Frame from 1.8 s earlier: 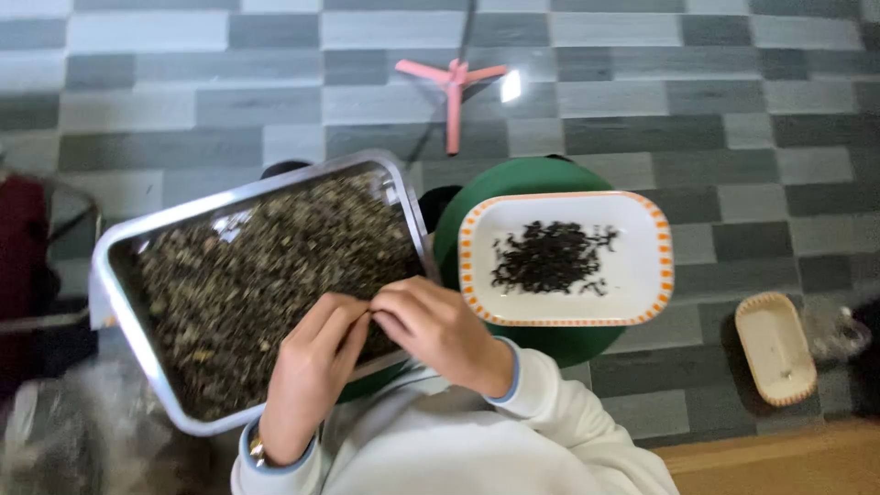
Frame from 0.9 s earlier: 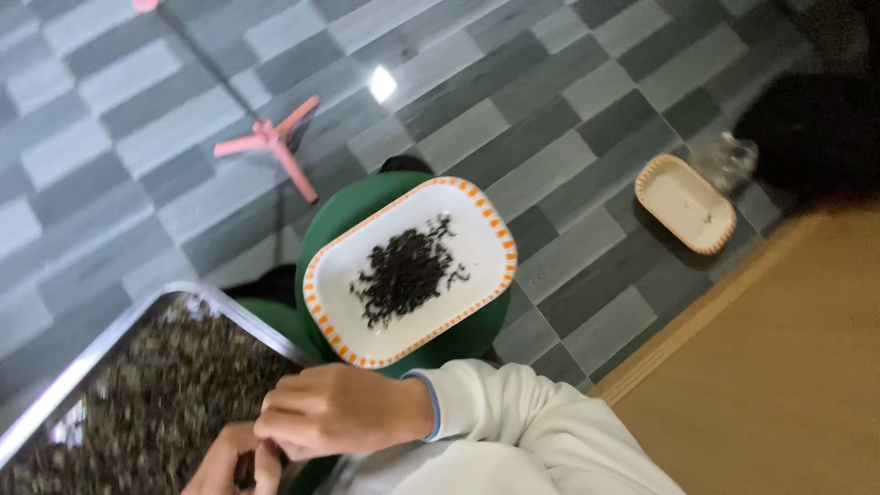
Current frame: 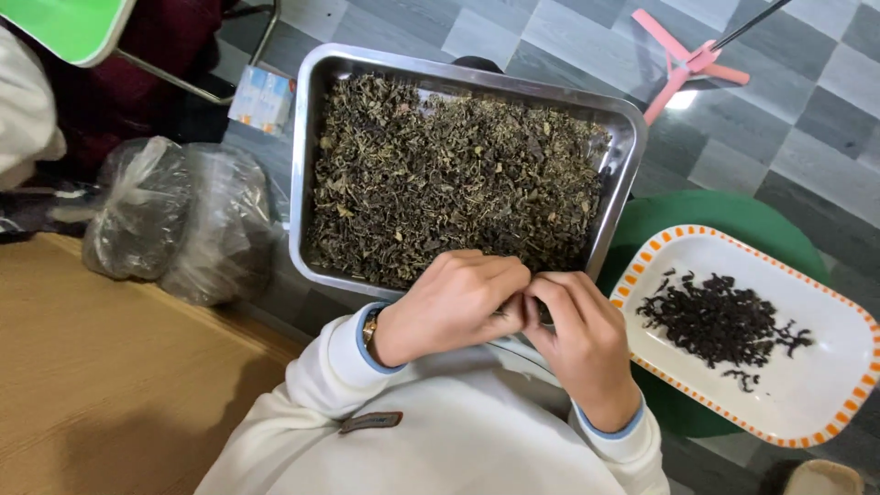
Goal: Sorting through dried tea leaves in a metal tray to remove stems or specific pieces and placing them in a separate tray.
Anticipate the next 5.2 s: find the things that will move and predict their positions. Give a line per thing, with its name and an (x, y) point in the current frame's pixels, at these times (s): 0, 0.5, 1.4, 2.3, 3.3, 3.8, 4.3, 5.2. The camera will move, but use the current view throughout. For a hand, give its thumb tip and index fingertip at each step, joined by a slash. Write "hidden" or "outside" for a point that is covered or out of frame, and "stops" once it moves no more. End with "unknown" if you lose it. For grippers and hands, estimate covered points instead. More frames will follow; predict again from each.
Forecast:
left hand: (519, 293)/(517, 300) (508, 294)/(497, 299) (432, 207)/(416, 222) (464, 241)/(464, 221) (507, 279)/(505, 257) (488, 231)/(491, 231) (510, 264)/(505, 259) (521, 252)/(536, 241)
right hand: (533, 284)/(527, 290) (522, 290)/(522, 287) (719, 327)/(721, 326) (514, 244)/(521, 232) (783, 349)/(792, 363) (536, 289)/(556, 281) (536, 269)/(542, 261) (546, 250)/(544, 246)

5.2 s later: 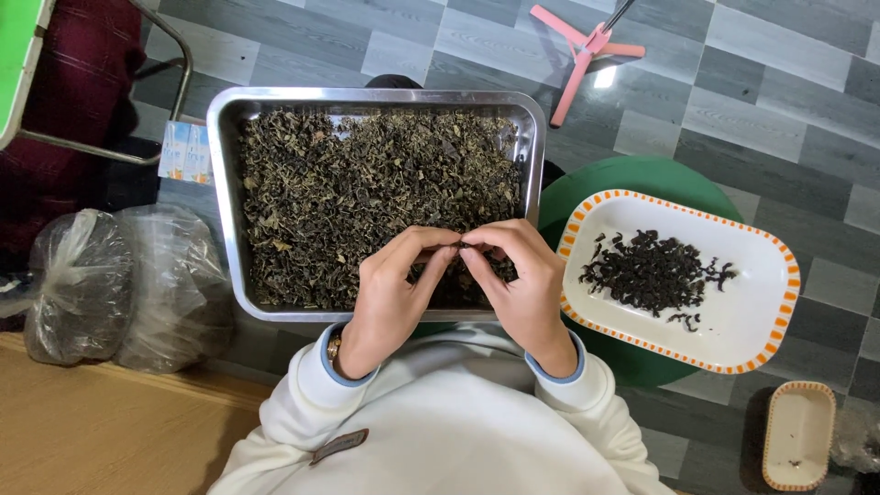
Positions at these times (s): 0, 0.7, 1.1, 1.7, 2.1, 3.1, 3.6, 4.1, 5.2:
left hand: (446, 247)/(457, 234) (454, 259)/(458, 257) (399, 231)/(379, 168) (412, 254)/(426, 204) (365, 224)/(422, 201) (412, 184)/(442, 179) (412, 183)/(437, 176) (425, 216)/(442, 214) (460, 225)/(459, 208)
right hand: (467, 240)/(462, 237) (466, 259)/(464, 255) (654, 289)/(657, 285) (701, 297)/(696, 306) (680, 290)/(674, 298) (664, 291)/(658, 296) (667, 293)/(662, 300) (600, 296)/(600, 298) (649, 301)/(648, 302)

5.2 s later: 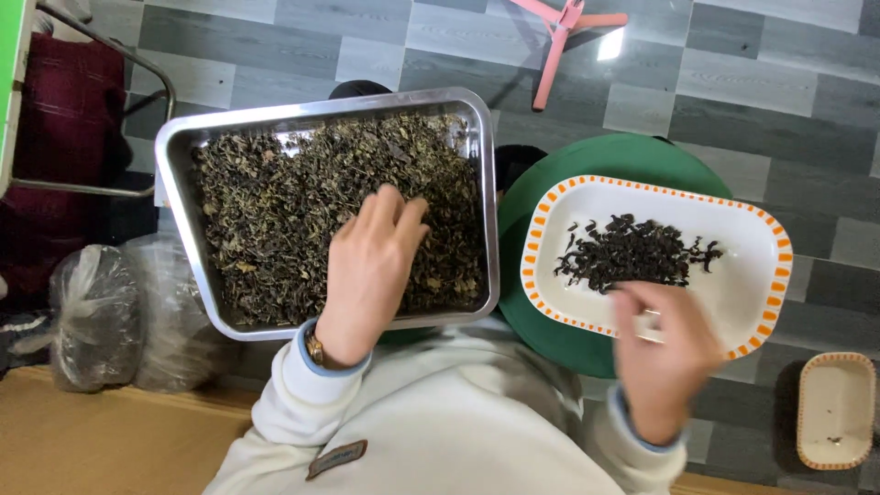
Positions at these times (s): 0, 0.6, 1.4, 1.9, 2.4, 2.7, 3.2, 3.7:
dark dried tea leaf piece: hidden hidden (424, 243) (479, 259) hidden hidden hidden hidden
left hand: (423, 227)/(415, 210) (424, 219)/(414, 221) (414, 242)/(415, 245) (410, 250)/(415, 248) (367, 319)/(343, 252) (359, 299)/(347, 219) (317, 239)/(378, 192) (328, 203)/(386, 162)
right hand: (628, 288)/(627, 289) (653, 286)/(654, 290) (433, 243)/(431, 230) (482, 259)/(480, 256) (675, 271)/(681, 255) (622, 263)/(627, 249) (622, 265)/(627, 256) (616, 264)/(622, 256)

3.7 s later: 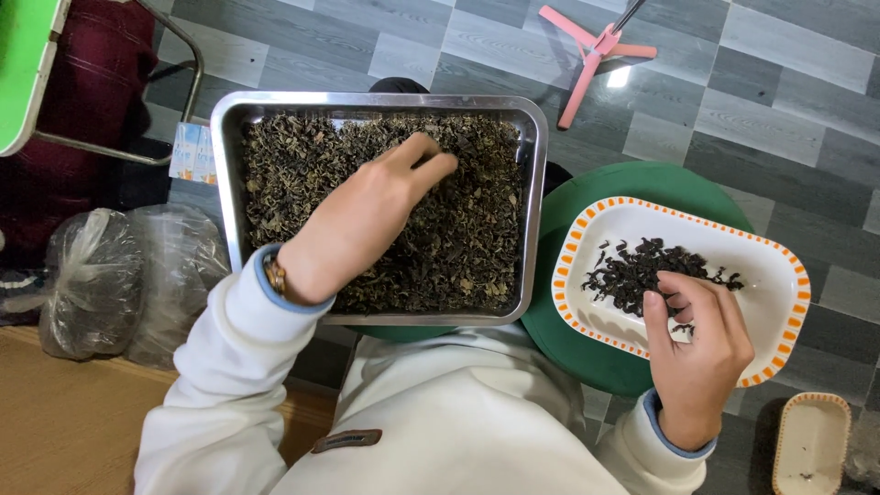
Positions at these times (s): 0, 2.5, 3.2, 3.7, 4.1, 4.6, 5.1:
dark dried tea leaf piece: hidden (435, 246) (433, 249) (446, 283) (460, 287) hidden hidden
left hand: (388, 196)/(454, 163) (438, 246)/(433, 240) (438, 252)/(432, 245) (456, 289)/(444, 276) (457, 289)/(457, 285) (438, 218)/(428, 214) (463, 185)/(459, 171)
right hand: (658, 286)/(663, 279) outside unknown

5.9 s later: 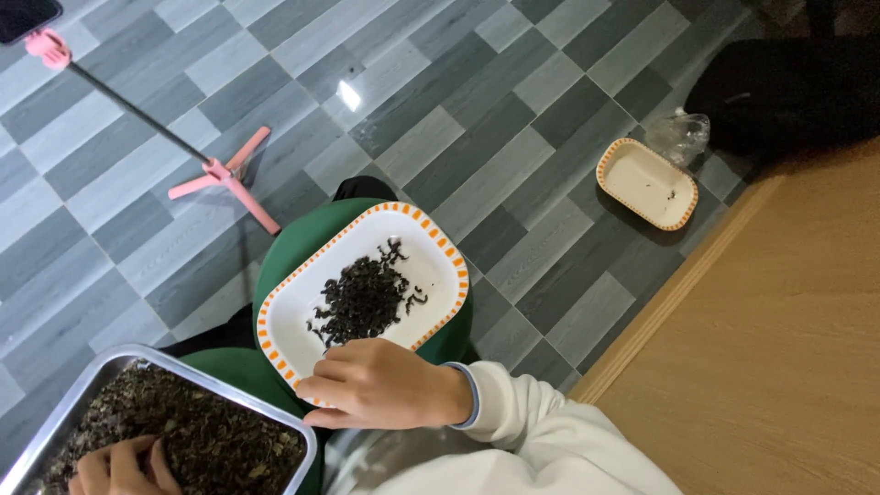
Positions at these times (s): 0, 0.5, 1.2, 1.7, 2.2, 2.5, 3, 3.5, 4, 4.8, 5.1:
left hand: (162, 446)/(153, 446) (166, 442)/(157, 440) (197, 493)/outside outside outside outside outside outside outside outside outside
right hand: (302, 416)/(315, 395) (304, 422)/(314, 400) (250, 484)/(238, 469) outside outside outside outside outside outside outside (197, 488)/outside

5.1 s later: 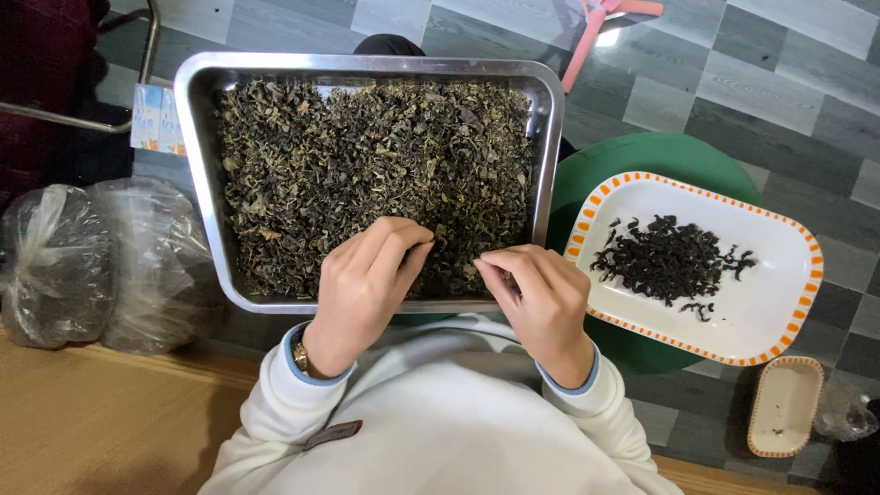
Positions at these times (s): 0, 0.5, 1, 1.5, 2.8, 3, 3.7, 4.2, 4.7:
dark dried tea leaf piece: hidden hidden hidden (404, 221) (468, 242) (464, 241) (451, 244) hidden hidden
left hand: (429, 233)/(432, 238) (453, 255)/(467, 261) (423, 241)/(411, 235) (407, 224)/(400, 215) (469, 240)/(462, 233) (456, 241)/(459, 234) (452, 237)/(451, 238) (438, 234)/(425, 223) (401, 153)/(426, 147)
right hand: (487, 250)/(483, 261) (466, 260)/(462, 259) (636, 281)/(626, 278) (655, 361)/(623, 373) (492, 350)/(478, 324) (472, 260)/(470, 234) (457, 246)/(449, 232) (579, 272)/(577, 263) (668, 287)/(673, 274)

